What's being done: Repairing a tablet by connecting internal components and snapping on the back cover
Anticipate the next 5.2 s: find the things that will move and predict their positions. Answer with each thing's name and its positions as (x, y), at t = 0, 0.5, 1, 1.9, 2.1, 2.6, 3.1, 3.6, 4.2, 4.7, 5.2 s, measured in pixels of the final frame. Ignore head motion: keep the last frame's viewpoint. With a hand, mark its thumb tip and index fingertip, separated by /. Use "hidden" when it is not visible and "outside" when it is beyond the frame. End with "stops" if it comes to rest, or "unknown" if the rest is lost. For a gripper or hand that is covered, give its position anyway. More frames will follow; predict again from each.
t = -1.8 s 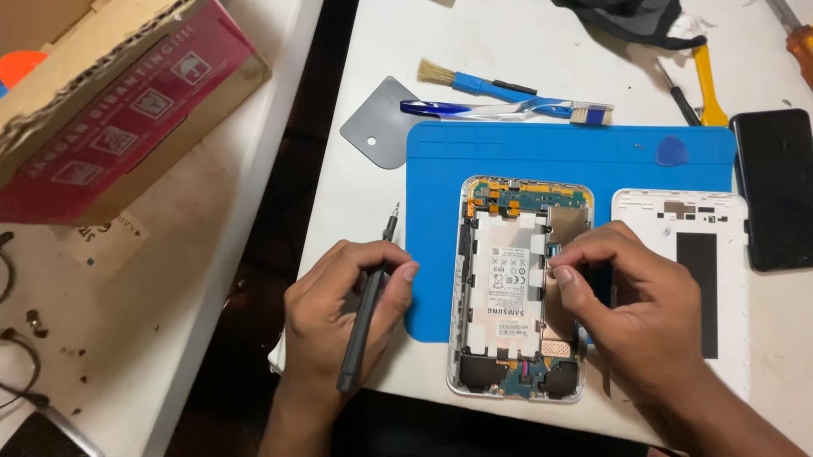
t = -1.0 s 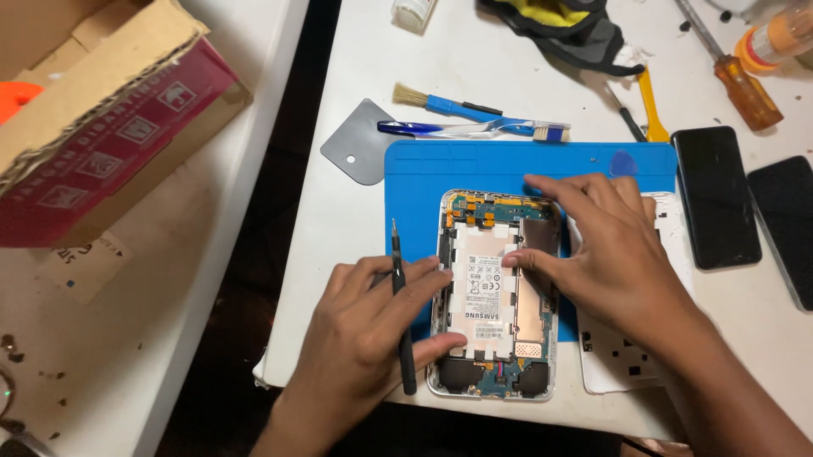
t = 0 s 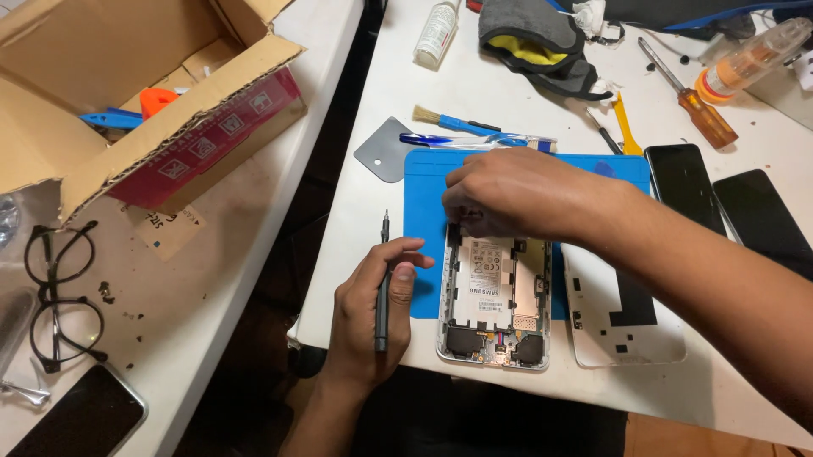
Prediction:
black precision screwdriver: (382, 283) (381, 282) (381, 284) (388, 286) (389, 287) (392, 291) (452, 288) (479, 291) (476, 285) (475, 280) (465, 264)
left hand: (407, 266)/(420, 244) (405, 265)/(419, 244) (396, 263)/(418, 251) (408, 266)/(397, 245) (410, 266)/(400, 254) (419, 270)/(410, 254) (505, 284)/(493, 266) (529, 280)/(521, 270) (524, 277)/(522, 266) (517, 271)/(524, 263) (506, 263)/(508, 255)
right hand: (461, 229)/(469, 227) (464, 222)/(459, 224) (529, 234)/(526, 235) (592, 177)/(588, 171) (586, 178)/(584, 172) (594, 179)/(592, 175) (565, 262)/(576, 251) (550, 271)/(560, 259) (553, 264)/(555, 261) (565, 279)/(548, 263) (542, 268)/(546, 247)

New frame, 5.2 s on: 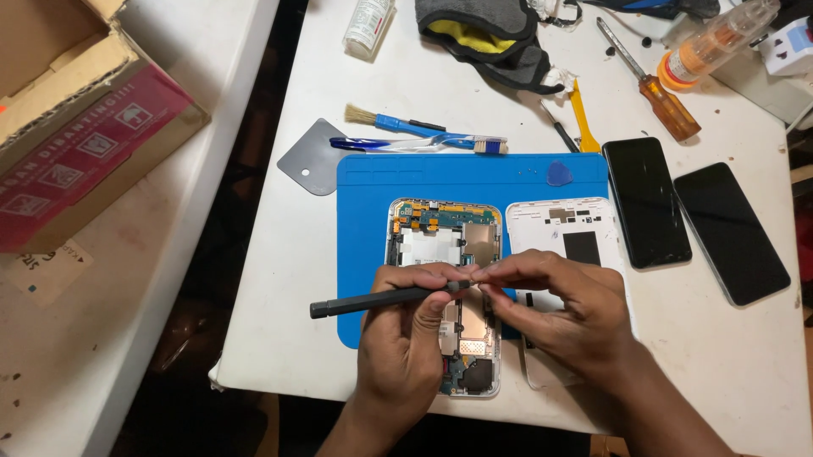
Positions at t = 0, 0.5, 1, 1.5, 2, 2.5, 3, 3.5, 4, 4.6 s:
black precision screwdriver: (391, 297) (401, 301) (406, 308) (396, 294) (391, 293) (387, 296) (388, 298) (383, 301) (382, 296) (357, 281)
left hand: (438, 294)/(441, 283) (445, 297)/(450, 284) (459, 300)/(444, 282) (452, 293)/(434, 277) (451, 293)/(431, 279) (452, 297)/(426, 281) (453, 298)/(425, 283) (447, 297)/(417, 288) (446, 292)/(414, 285) (416, 279)/(387, 271)
right hand: (482, 294)/(485, 271) (485, 291)/(496, 266) (477, 294)/(492, 263) (477, 292)/(497, 258) (480, 288)/(493, 270) (482, 289)/(482, 274) (484, 290)/(487, 272) (482, 284)/(487, 273) (477, 286)/(482, 277) (463, 289)/(459, 267)

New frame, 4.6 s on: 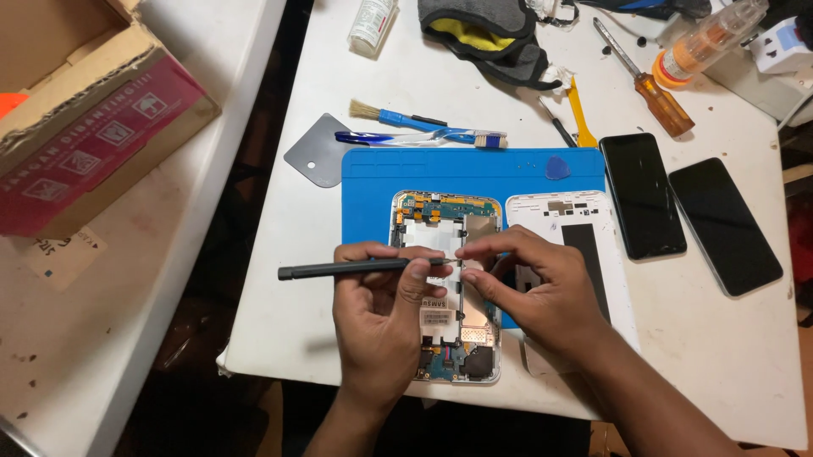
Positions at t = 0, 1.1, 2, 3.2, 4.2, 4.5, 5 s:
black precision screwdriver: (365, 265) (372, 250) (370, 246) (374, 247) (328, 189) (344, 193) (350, 198)
left hand: (421, 263)/(393, 256) (425, 257)/(409, 245) (415, 254)/(400, 246) (423, 257)/(409, 247) (374, 204)/(362, 201) (388, 216)/(376, 206) (392, 217)/(381, 210)
right hand: (466, 275)/(462, 254) (455, 270)/(452, 257) (450, 275)/(447, 259) (454, 268)/(446, 260) (390, 333)/(390, 262) stops

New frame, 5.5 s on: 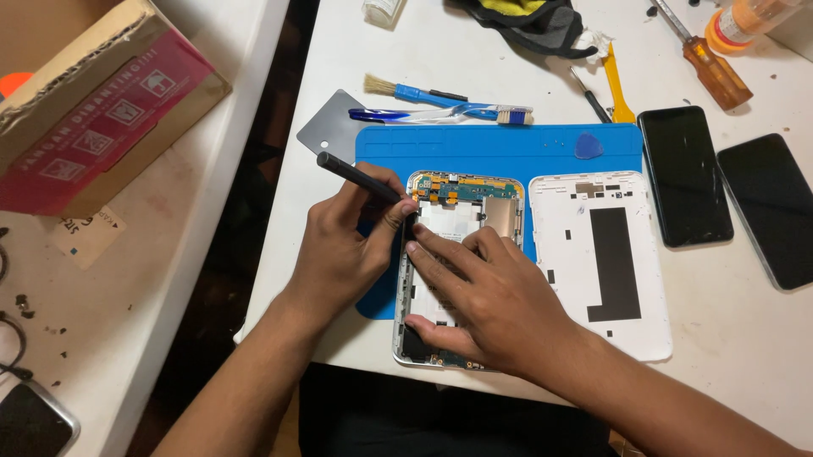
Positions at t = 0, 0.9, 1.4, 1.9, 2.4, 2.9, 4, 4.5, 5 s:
black precision screwdriver: (368, 183) (373, 187) (383, 188) (380, 187) (417, 170) (402, 172) (399, 196) (415, 216) (417, 206)
left hand: (409, 204)/(400, 195) (413, 207)/(401, 201) (414, 205)/(410, 203) (409, 208)/(410, 196) (414, 198)/(421, 177) (405, 202)/(421, 177) (414, 211)/(424, 195) (412, 220)/(417, 201) (407, 219)/(424, 204)
right hand: (405, 318)/(407, 244) (442, 220)/(437, 207) (449, 180)/(426, 141) (381, 184)/(343, 169) (392, 163)/(399, 133) (411, 175)/(388, 139) (410, 203)/(391, 175) (396, 234)/(414, 206) (400, 221)/(380, 176)

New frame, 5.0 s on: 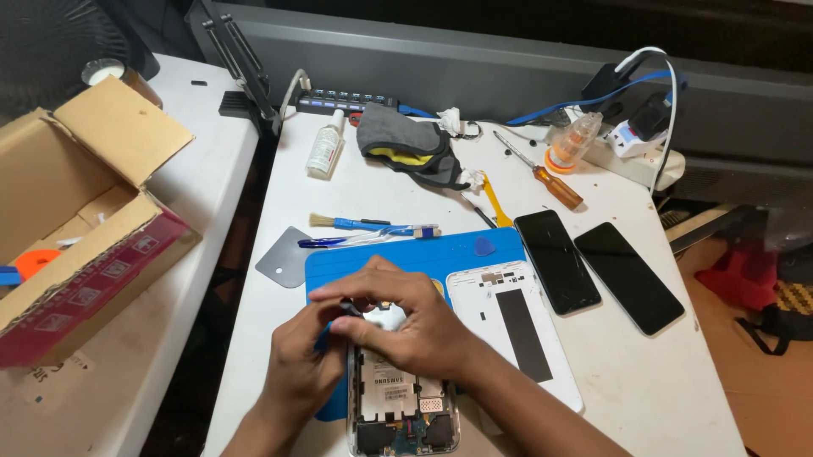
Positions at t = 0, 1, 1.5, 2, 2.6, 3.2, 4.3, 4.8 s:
black precision screwdriver: (348, 311) (350, 289) (336, 300) (328, 291) (323, 294) stops
left hand: (346, 322)/(358, 308) (356, 302)/(363, 295) (366, 316)/(320, 283) (344, 303)/(322, 278) (345, 298)/(304, 273) (343, 295)/(287, 267) (340, 296)/(288, 270) (344, 302)/(303, 279)
right hand: (332, 325)/(315, 294) (335, 296)/(333, 273) (424, 272)/(420, 268) (431, 331)/(426, 317) (427, 350)/(415, 323) stops

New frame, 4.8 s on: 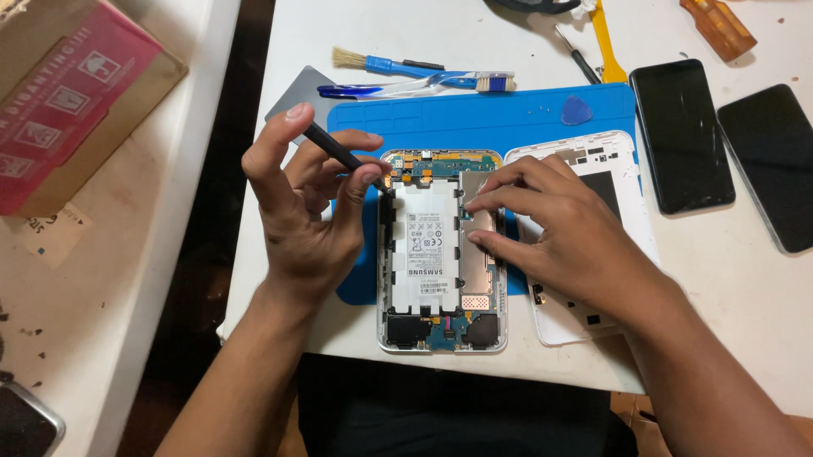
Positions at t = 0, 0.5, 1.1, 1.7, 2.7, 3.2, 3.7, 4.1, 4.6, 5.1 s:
black precision screwdriver: (339, 152) (373, 162) (353, 169) (320, 140) (460, 126) (458, 130) (474, 167) (439, 150) (487, 185) (477, 175)
left hand: (374, 169)/(309, 124) (396, 182)/(360, 134) (365, 174)/(340, 139) (327, 134)/(309, 131) (471, 130)/(454, 113) (475, 146)/(458, 122) (466, 182)/(485, 142) (475, 165)/(484, 151) (495, 182)/(521, 171) (503, 174)/(506, 164)
right hand: (476, 242)/(465, 210) (479, 242)/(468, 207) (475, 228)/(473, 210) (516, 193)/(509, 181) (543, 157)/(551, 115) (544, 160)/(543, 131) (545, 149)/(549, 126) (548, 157)/(547, 121) (518, 178)/(519, 153) (514, 187)/(509, 153)

